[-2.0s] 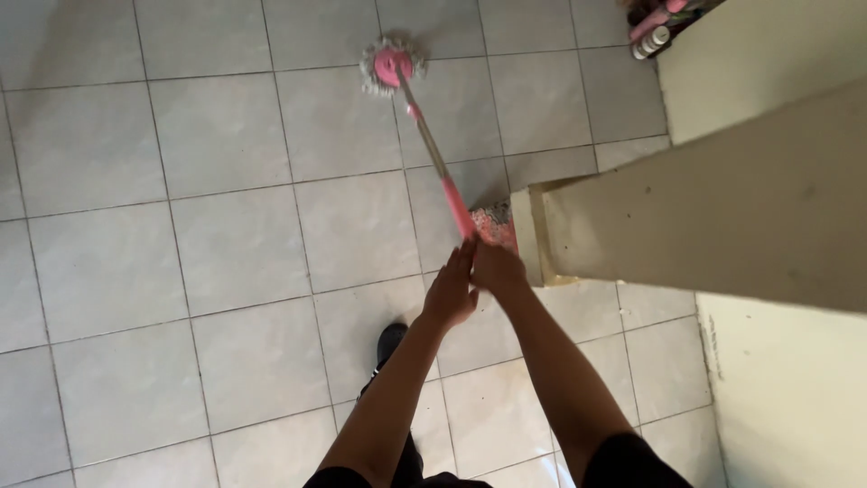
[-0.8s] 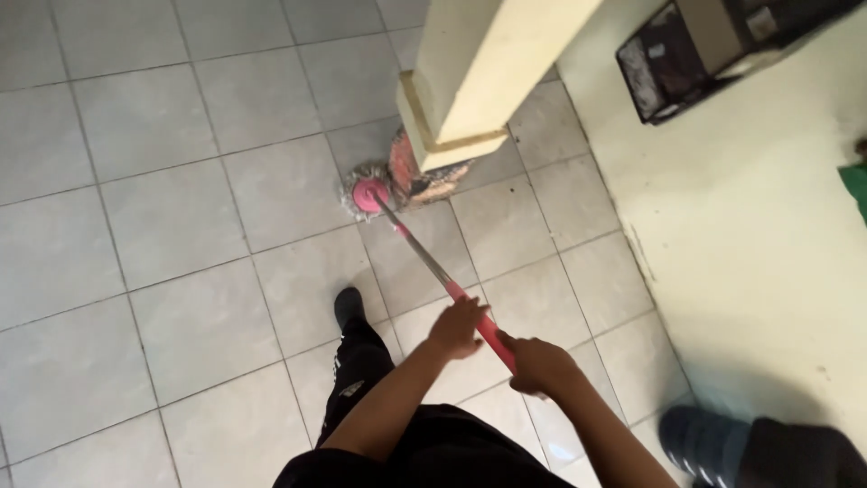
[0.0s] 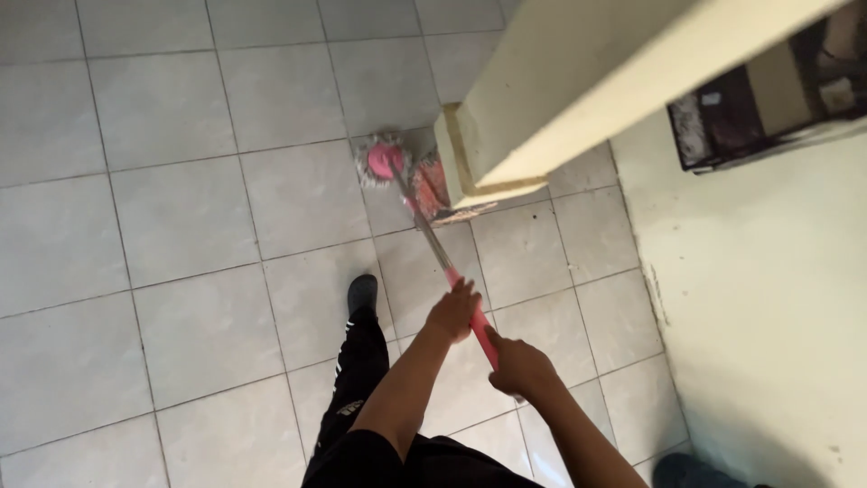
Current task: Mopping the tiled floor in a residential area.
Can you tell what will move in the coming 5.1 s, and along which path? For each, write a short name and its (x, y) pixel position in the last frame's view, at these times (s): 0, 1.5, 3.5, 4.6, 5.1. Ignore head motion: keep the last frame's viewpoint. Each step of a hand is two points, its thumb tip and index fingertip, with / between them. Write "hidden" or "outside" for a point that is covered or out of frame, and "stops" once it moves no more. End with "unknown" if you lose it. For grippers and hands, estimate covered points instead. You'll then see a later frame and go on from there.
pink-handled spin mop: (438, 249) (234, 183) (266, 19) (170, 20) (23, 34)
left hand: (465, 321)/(477, 295) (175, 253)/(169, 246) unknown
right hand: (503, 377)/(491, 328) (221, 239)/(216, 246) (198, 7)/(210, 6) (127, 78)/(141, 67) outside

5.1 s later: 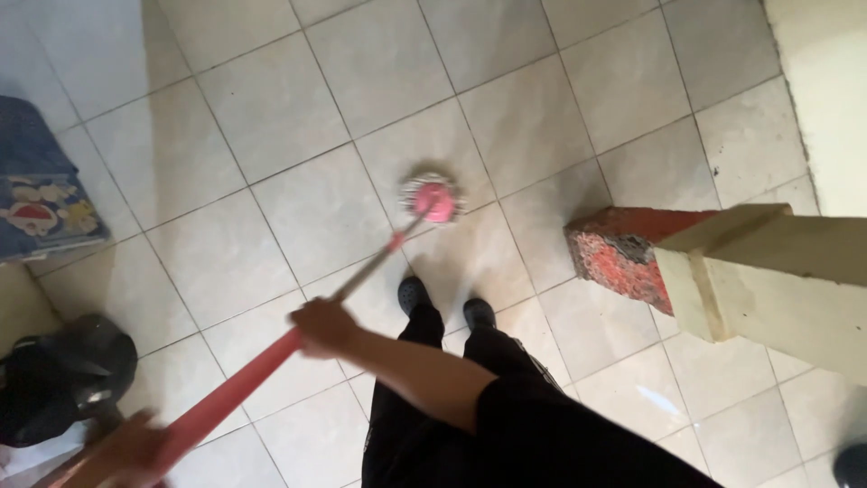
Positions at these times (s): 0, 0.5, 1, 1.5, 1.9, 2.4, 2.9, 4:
pink-handled spin mop: (341, 293) (553, 280) (410, 376) (304, 476) (454, 435) outside outside outside
left hand: outside/(127, 478) (513, 395)/(508, 390) outside outside outside outside outside outside
right hand: (305, 345)/(303, 334) (514, 298)/(517, 287) (380, 413)/(374, 392) outside (446, 417)/(444, 400) (413, 480)/(413, 474) outside outside

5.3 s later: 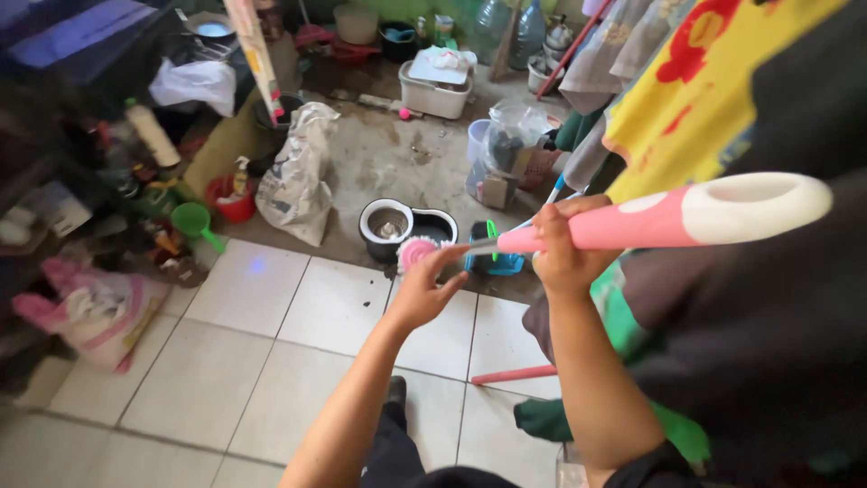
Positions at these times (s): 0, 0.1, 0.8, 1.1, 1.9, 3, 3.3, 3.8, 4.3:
pink-handled spin mop: (515, 241) (494, 207) (418, 145) (395, 94) (388, 146) (355, 164) (370, 111) (362, 170) (354, 199)
left hand: (466, 280)/(466, 250) (451, 254)/(452, 227) (409, 124)/(413, 94) (411, 85)/(409, 66) (396, 126)/(394, 117) (367, 146)/(363, 136) (388, 83)/(379, 77) (375, 126)/(367, 119) (365, 181)/(362, 174)
right hand: (548, 209)/(562, 219) (525, 175)/(538, 184) (425, 127)/(434, 132) (428, 106)/(415, 97) (386, 163)/(385, 164) (371, 182)/(367, 174) (386, 127)/(381, 130) (374, 196)/(372, 198) (360, 197)/(360, 196)

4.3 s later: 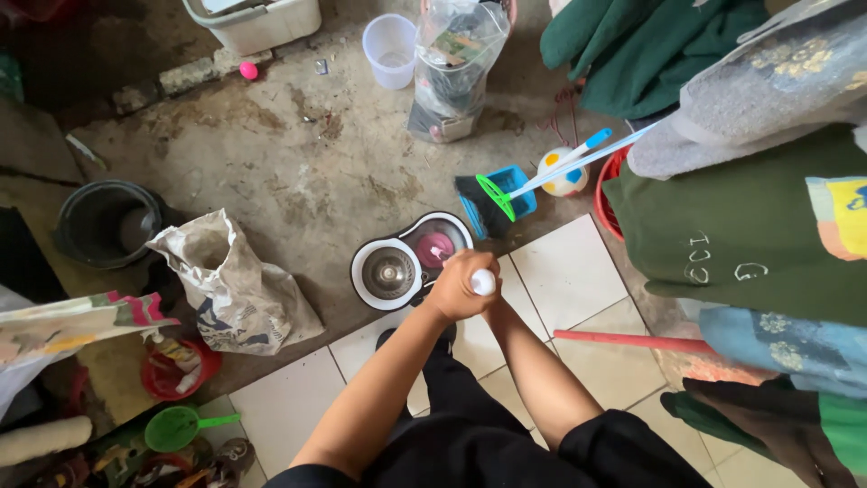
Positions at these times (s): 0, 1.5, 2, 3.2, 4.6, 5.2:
pink-handled spin mop: (475, 278) (462, 294) (472, 269) (580, 259) (423, 271) (436, 258)
left hand: (498, 286)/(493, 277) (485, 298)/(475, 289) (445, 293)/(440, 262) (419, 250)/(419, 242) (380, 322)/(346, 257) (404, 309)/(391, 258)
right hand: (470, 243)/(468, 236) (464, 280)/(451, 277) (476, 263)/(482, 266) (760, 216)/(778, 228) (400, 270)/(408, 274) (402, 260)/(413, 264)

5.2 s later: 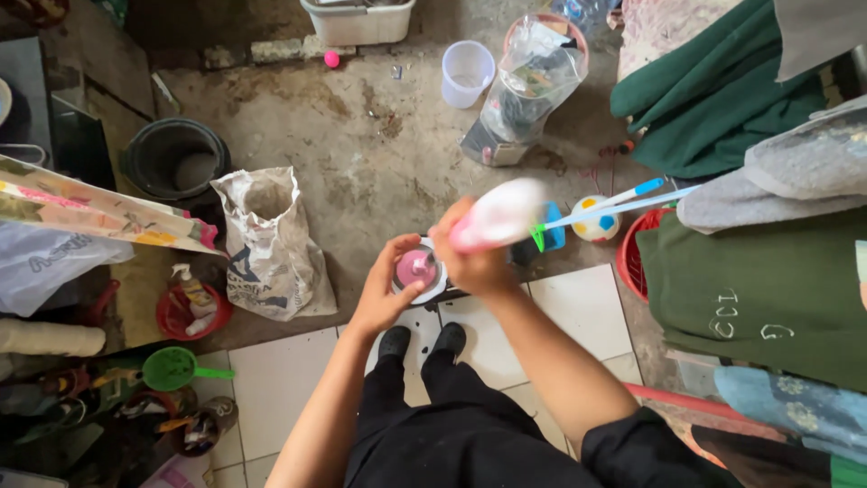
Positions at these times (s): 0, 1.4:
left hand: (428, 285)/(416, 239) (406, 275)/(407, 248)

